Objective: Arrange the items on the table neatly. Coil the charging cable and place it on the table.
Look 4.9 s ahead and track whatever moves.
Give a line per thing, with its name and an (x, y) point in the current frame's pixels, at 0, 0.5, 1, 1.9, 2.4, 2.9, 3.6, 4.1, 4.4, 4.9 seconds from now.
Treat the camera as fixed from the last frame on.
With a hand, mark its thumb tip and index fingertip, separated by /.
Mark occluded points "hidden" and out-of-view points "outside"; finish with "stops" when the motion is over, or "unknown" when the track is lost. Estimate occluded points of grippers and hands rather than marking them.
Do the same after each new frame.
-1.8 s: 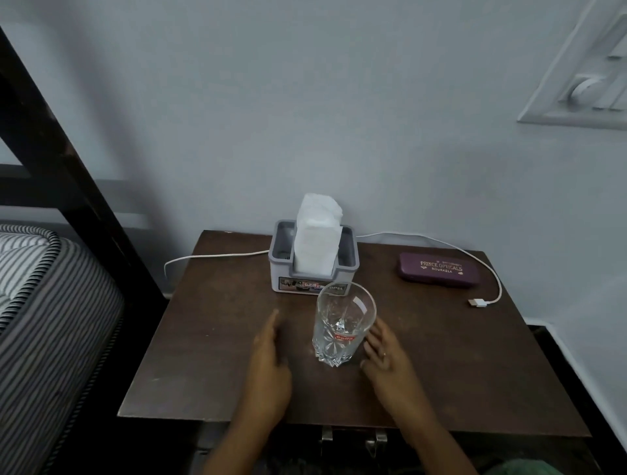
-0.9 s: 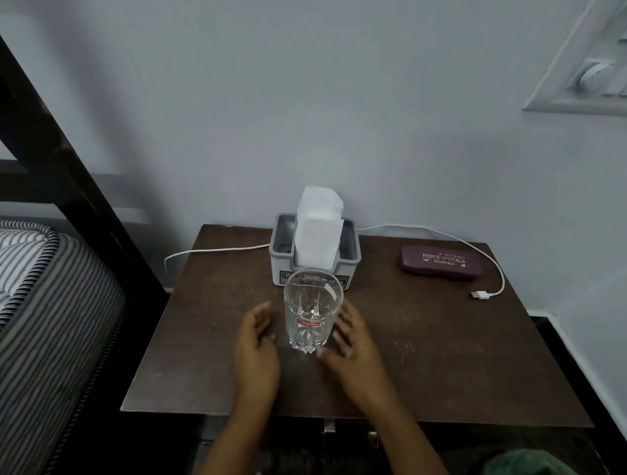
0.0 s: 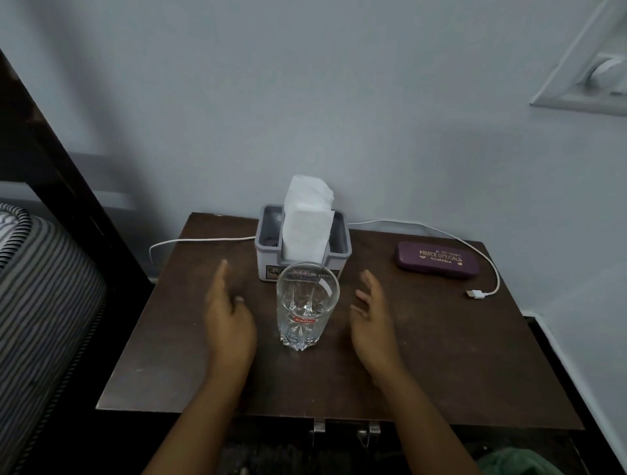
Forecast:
white charging cable: (374, 220) (374, 220) (374, 220) (374, 220) (370, 225) (324, 126) (346, 410) (376, 420) outside outside
purple eyeglass case: (437, 259) (437, 259) (432, 261) (419, 269) stops
left hand: (237, 298)/(225, 259) (386, 311)/(385, 274) (390, 280)/(385, 247) (184, 292)/(204, 294) (191, 250)/(183, 249) (98, 58)/(123, 77) outside/(67, 457) (142, 457)/(191, 474) outside outside
right hand: (355, 309)/(363, 269) (440, 295)/(468, 271) (456, 282)/(477, 262) (484, 311)/(493, 292) (476, 299)/(479, 304) (569, 199)/(567, 149) (457, 376)/(447, 350) outside/(451, 462) outside outside

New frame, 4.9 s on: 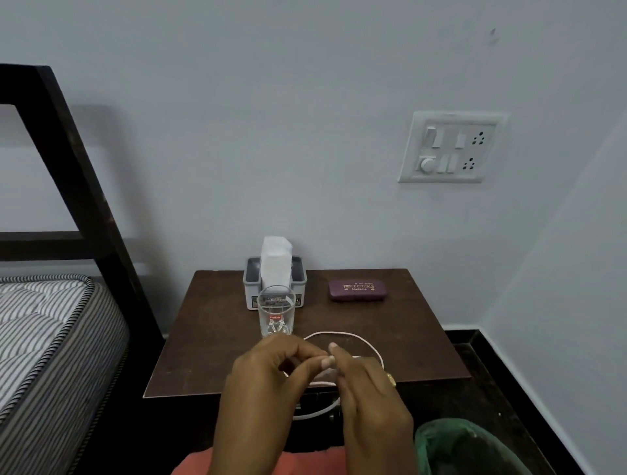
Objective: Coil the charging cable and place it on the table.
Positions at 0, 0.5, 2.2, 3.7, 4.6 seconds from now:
white charging cable: (330, 372) (329, 368) (334, 370) (319, 388) (374, 352)
left hand: (334, 361)/(332, 361) (262, 357)/(295, 406) (269, 369)/(286, 383) (319, 412)/(327, 349) (308, 392)/(335, 438)
right hand: (336, 368)/(327, 344) (361, 359)/(363, 342) (353, 375)/(356, 366) (313, 393)/(330, 333) (372, 367)/(375, 361)

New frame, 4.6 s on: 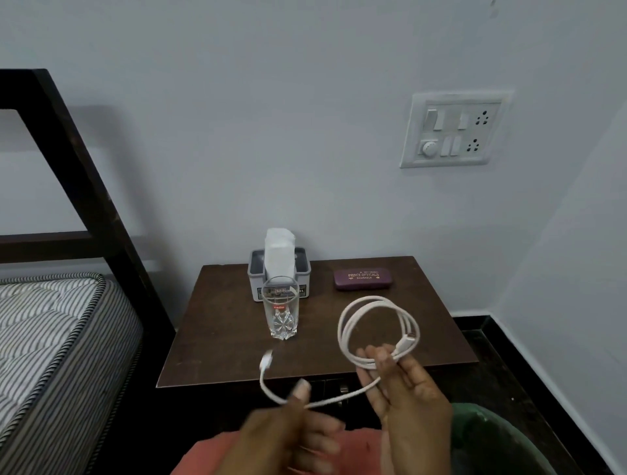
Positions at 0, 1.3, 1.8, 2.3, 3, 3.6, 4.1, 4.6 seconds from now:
white charging cable: (375, 338) (302, 413) (298, 407) (306, 405) (299, 392) (283, 412) (318, 401) (321, 405)
left hand: (308, 377)/(335, 421) (293, 368)/(303, 401) unknown
right hand: (372, 352)/(375, 346) (319, 389)/(309, 371) (312, 380)/(302, 375) (327, 364)/(306, 362) (335, 369)/(339, 373) (279, 414)/(293, 355) (345, 364)/(345, 350) (342, 369)/(339, 364)

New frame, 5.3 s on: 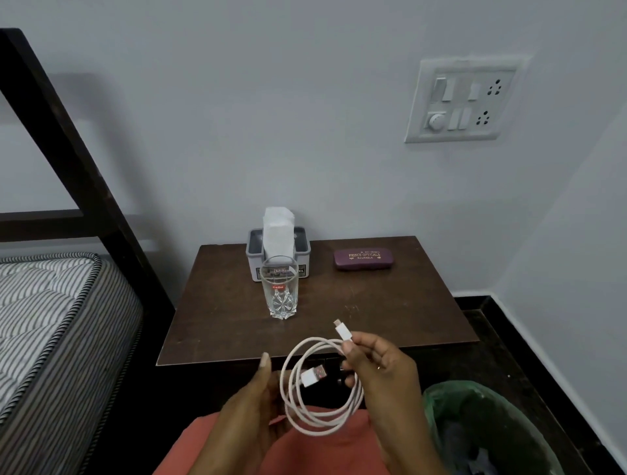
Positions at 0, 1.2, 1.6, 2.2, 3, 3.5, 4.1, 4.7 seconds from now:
white charging cable: (320, 385) (302, 386) (333, 361) (369, 310) (373, 302) (370, 298) (365, 293) (365, 293)
left hand: (279, 351)/(313, 371) (278, 353)/(272, 350) (299, 334)/(305, 324) (355, 305)/(353, 292) (357, 298)/(357, 281) (355, 296)/(353, 278) (351, 295)/(342, 275) (291, 311)/(280, 281)
right hand: (344, 343)/(341, 339) (319, 354)/(313, 347) (351, 331)/(355, 322) (383, 303)/(386, 297) (385, 297)/(389, 289) (379, 292)/(387, 286) (378, 285)/(390, 277) (287, 314)/(288, 283)

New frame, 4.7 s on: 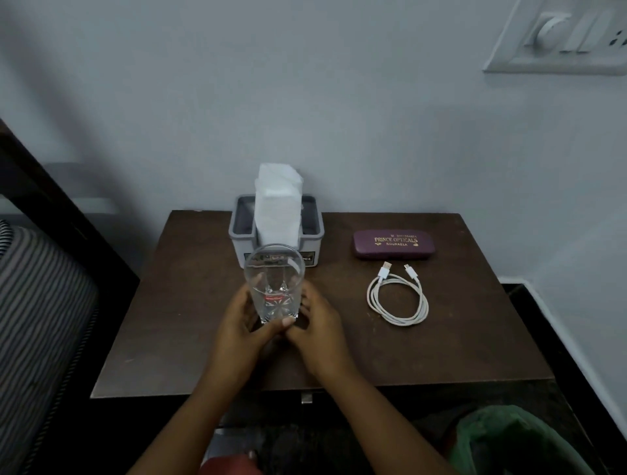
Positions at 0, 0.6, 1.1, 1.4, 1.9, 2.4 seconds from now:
clear drinking glass: (275, 287) (269, 300) stops
white charging cable: (398, 298) (398, 298) (398, 298) (398, 298) (389, 310) (388, 311)
left hand: (291, 325)/(277, 279) (225, 313)/(213, 262) (224, 267)/(205, 236) (382, 334)/(382, 300) (366, 306)/(360, 283) (345, 273)/(344, 234)
right hand: (286, 326)/(288, 279) (323, 297)/(340, 254) (325, 271)/(328, 238) (418, 289)/(432, 273) (413, 303)/(416, 293) (425, 247)/(424, 236)

